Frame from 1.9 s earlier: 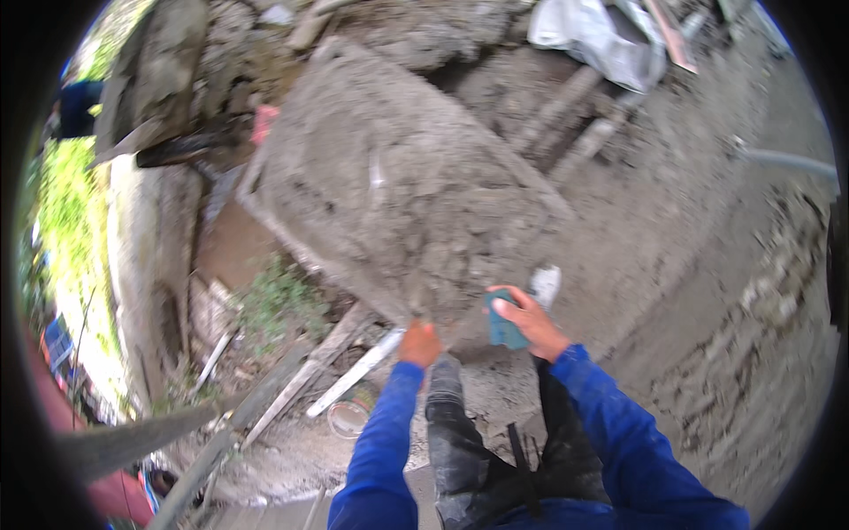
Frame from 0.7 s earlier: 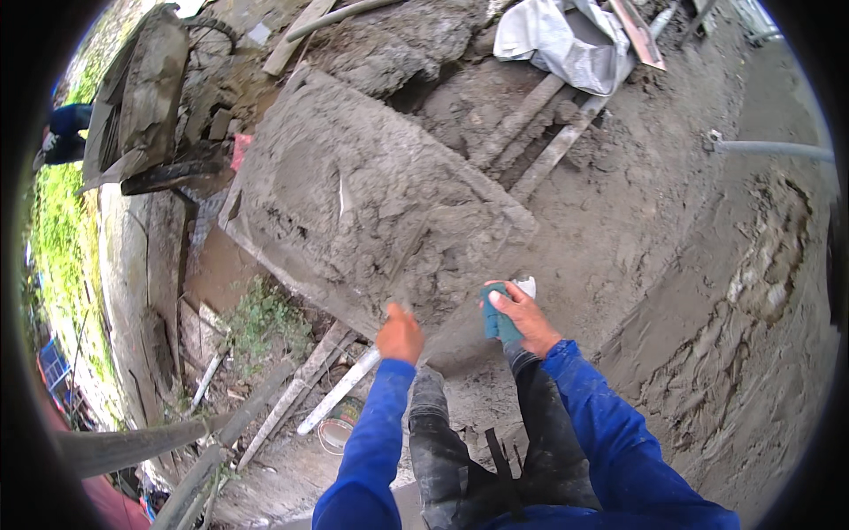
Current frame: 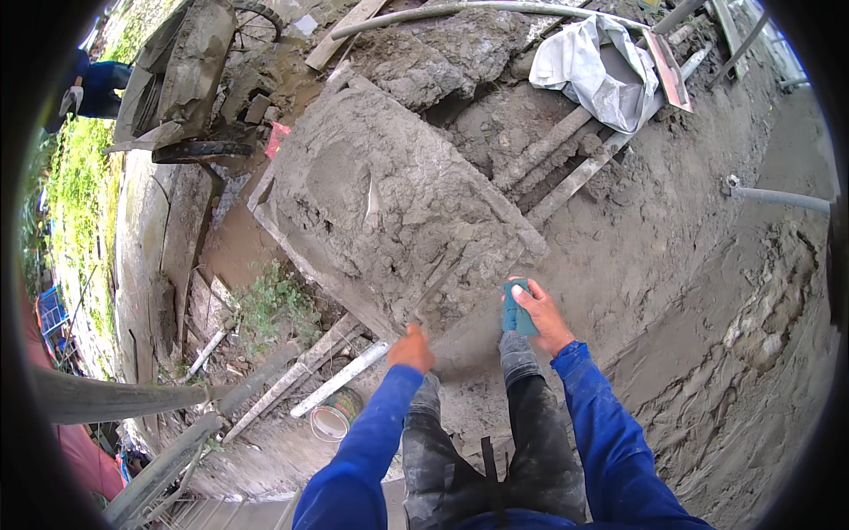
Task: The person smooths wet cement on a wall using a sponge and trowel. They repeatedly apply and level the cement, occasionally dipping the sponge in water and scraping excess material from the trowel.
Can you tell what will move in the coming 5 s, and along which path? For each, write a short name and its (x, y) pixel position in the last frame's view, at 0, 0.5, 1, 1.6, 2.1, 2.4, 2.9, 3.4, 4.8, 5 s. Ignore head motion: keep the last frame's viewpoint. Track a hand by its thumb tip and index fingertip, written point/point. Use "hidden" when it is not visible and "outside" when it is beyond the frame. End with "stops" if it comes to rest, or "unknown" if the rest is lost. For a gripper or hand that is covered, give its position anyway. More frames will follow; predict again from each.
pointed trowel with orange handle: (422, 302) (490, 288) (419, 317) (383, 381) (380, 386) (389, 380) (403, 377) (423, 312) (354, 220) (392, 282)
blue-green sponge: (517, 307) (535, 311) (505, 323) (430, 263) (414, 260) (392, 288) (478, 335) (514, 354) (463, 322) (480, 319)
left hand: (426, 347)/(413, 334) (504, 306)/(496, 308) (414, 324)/(425, 327) (404, 408)/(396, 414) (403, 417)/(395, 421) (410, 413)/(403, 414) (423, 400)/(419, 400) (440, 328)/(433, 328) (348, 273)/(342, 261) (386, 310)/(381, 298)
right hand: (515, 286)/(508, 281) (537, 290)/(532, 284) (503, 301)/(497, 295) (412, 248)/(419, 252) (398, 247)/(412, 257) (380, 280)/(398, 288) (469, 309)/(471, 313) (514, 333)/(512, 336) (468, 298)/(460, 293) (479, 295)/(469, 292)

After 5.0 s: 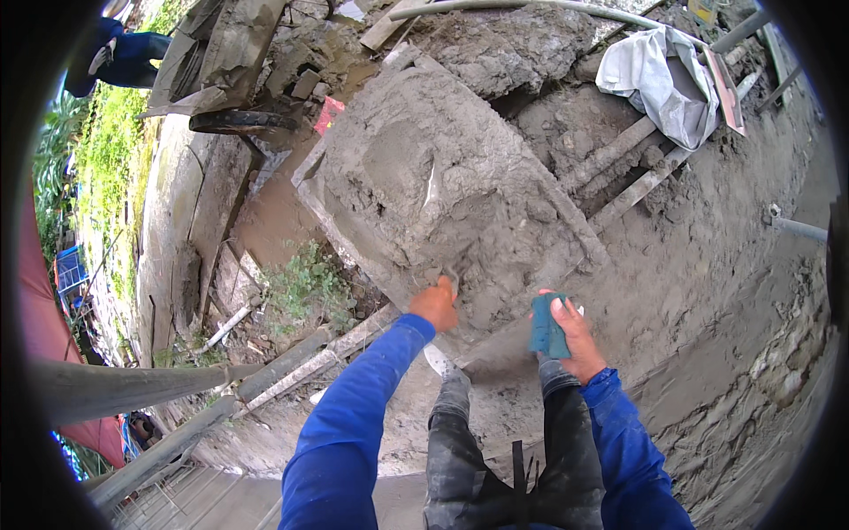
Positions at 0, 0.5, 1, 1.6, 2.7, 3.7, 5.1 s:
pointed trowel with orange handle: (451, 276) (458, 260) (402, 314) (405, 372) (373, 464) (394, 425) (473, 301)
blue-green sponge: (549, 326) (530, 268) (486, 243) (513, 283) (354, 406) (432, 339) (565, 327)
left hand: (441, 304)/(437, 291) (443, 294)/(439, 278) (402, 369)/(391, 358) (424, 422)/(416, 408) (383, 467)/(385, 467) (423, 457)/(414, 451) (483, 307)/(479, 309)
right hand: (554, 301)/(539, 296) (524, 238)/(520, 237) (471, 213)/(488, 226) (515, 252)/(506, 270) (365, 412)/(354, 407) (415, 317)/(421, 320) (574, 305)/(562, 302)

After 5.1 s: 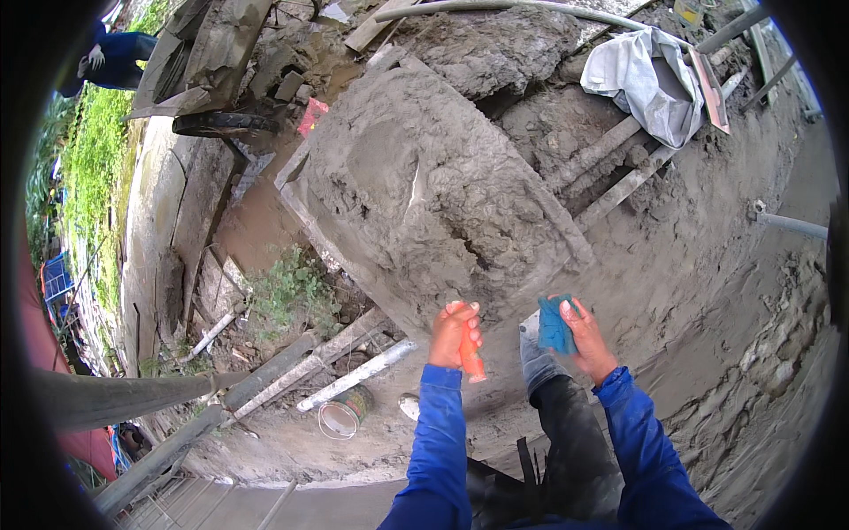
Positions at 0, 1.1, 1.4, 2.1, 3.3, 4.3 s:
pointed trowel with orange handle: (459, 302) (418, 249) (443, 326) (464, 290) (493, 299) (459, 301)
blue-green sponge: (554, 325) (549, 336) (556, 341) (593, 344) (590, 356) (579, 368)
left hand: (469, 307)/(465, 310) (431, 296)/(418, 294) (465, 369)/(456, 362) (466, 302)/(471, 308) (482, 313)/(472, 308) (450, 318)/(440, 312)
right hand: (563, 302)/(549, 300) (558, 316)/(543, 312) (573, 320)/(557, 317) (608, 324)/(591, 322) (605, 337)/(589, 335) (594, 348)/(577, 345)

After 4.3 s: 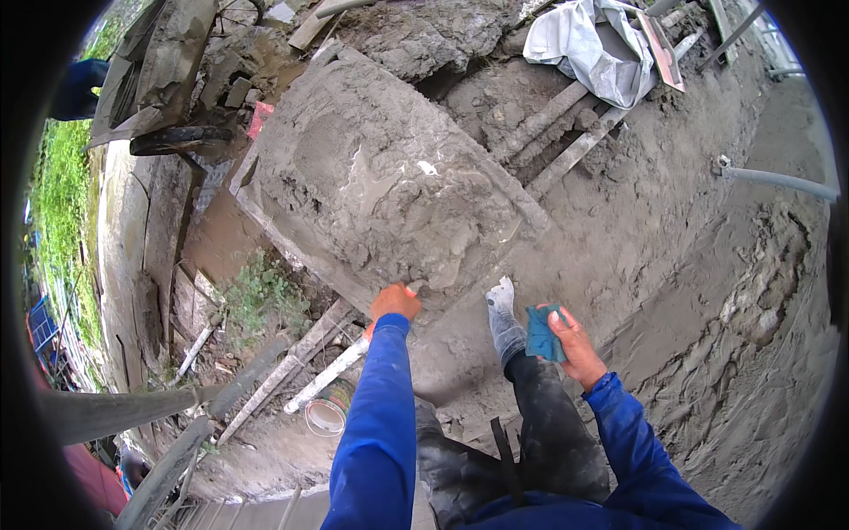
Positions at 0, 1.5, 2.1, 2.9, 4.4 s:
pointed trowel with orange handle: (419, 281) (431, 276) (444, 272) (415, 307) (365, 311)
blue-green sponge: (544, 333) (518, 289) (506, 311) (504, 309) (538, 274)
left hand: (412, 298)/(402, 294) (445, 300)/(434, 303) (447, 285)/(439, 285) (405, 323)/(398, 319) (387, 343)/(372, 339)
right hand: (555, 311)/(539, 311) (516, 270)/(514, 268) (507, 292)/(500, 288) (495, 295)/(497, 287) (530, 257)/(525, 257)

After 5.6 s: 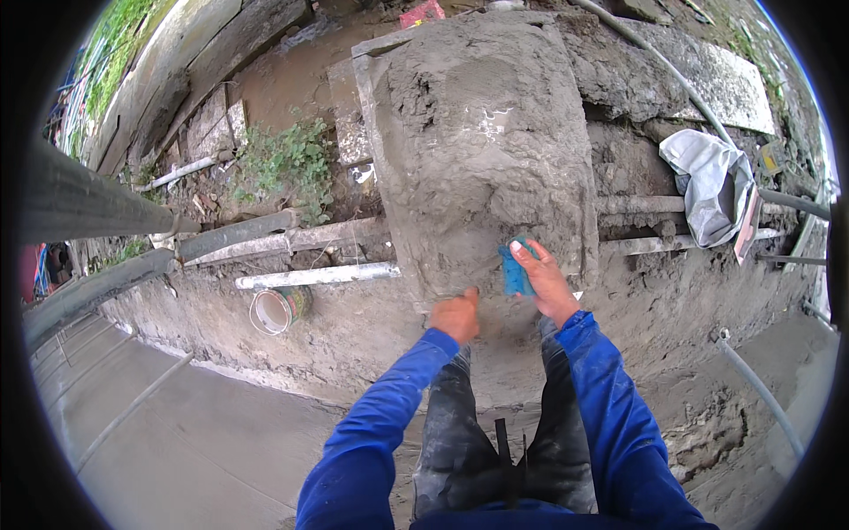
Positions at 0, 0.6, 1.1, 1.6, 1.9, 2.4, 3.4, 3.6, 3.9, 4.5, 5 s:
pointed trowel with orange handle: (474, 281) (413, 296) (481, 240) (414, 209) (463, 248) (392, 161) (386, 155) (393, 165) (400, 219) (454, 246) (422, 282)
blue-green sponge: (515, 269) (511, 292) (568, 310) (569, 320) (565, 333) (568, 349) (577, 374) (581, 375) stops
left hand: (467, 315)/(463, 298) (427, 333)/(417, 326) (481, 277)/(474, 263) (429, 246)/(414, 231) (446, 286)/(439, 270) (401, 205)/(387, 193) (407, 186)/(392, 180) (412, 204)/(395, 196) (418, 244)/(405, 238) (451, 289)/(439, 276) (442, 302)/(433, 299)
right hand: (514, 244)/(514, 243) (507, 275)/(508, 270) (572, 293)/(569, 288) (577, 307)/(569, 302) (574, 317)/(566, 311) (577, 333)/(569, 329) (592, 356)/(579, 356) (596, 357)/(583, 356) stops

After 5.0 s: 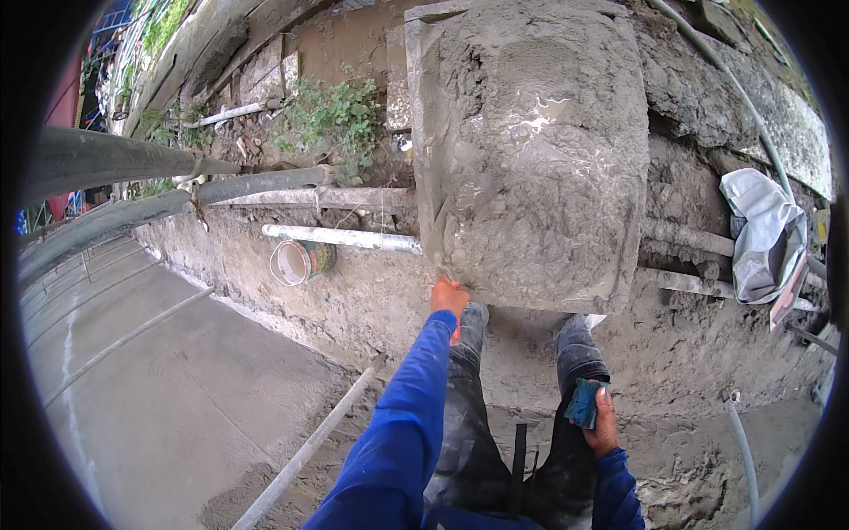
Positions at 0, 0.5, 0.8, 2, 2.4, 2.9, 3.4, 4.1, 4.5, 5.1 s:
pointed trowel with orange handle: (442, 265) (515, 258) (444, 238) (479, 240) (496, 291) (581, 285) (447, 270) (465, 266) (525, 289) (481, 262)
blue-green sponge: (584, 403) (584, 399) (585, 400) (586, 403) (579, 408) (592, 404) (544, 412) (518, 418) (527, 420) (529, 418)
left hand: (458, 290)/(450, 285) (544, 289)/(533, 283) (455, 279)/(445, 273) (500, 274)/(486, 272) (532, 318)/(523, 318) (582, 263)/(577, 272) (449, 306)/(445, 306) (454, 277)/(453, 265) (512, 295)/(509, 282) (485, 301)/(474, 295)
right hand: (605, 389)/(591, 384) (606, 384)/(592, 380) (608, 385)/(593, 380) (609, 389)/(594, 383) (603, 396)/(587, 389) (616, 392)/(599, 386) (572, 405)/(555, 395) (544, 418)/(530, 404) (552, 419)/(537, 405) (553, 416)/(538, 403)

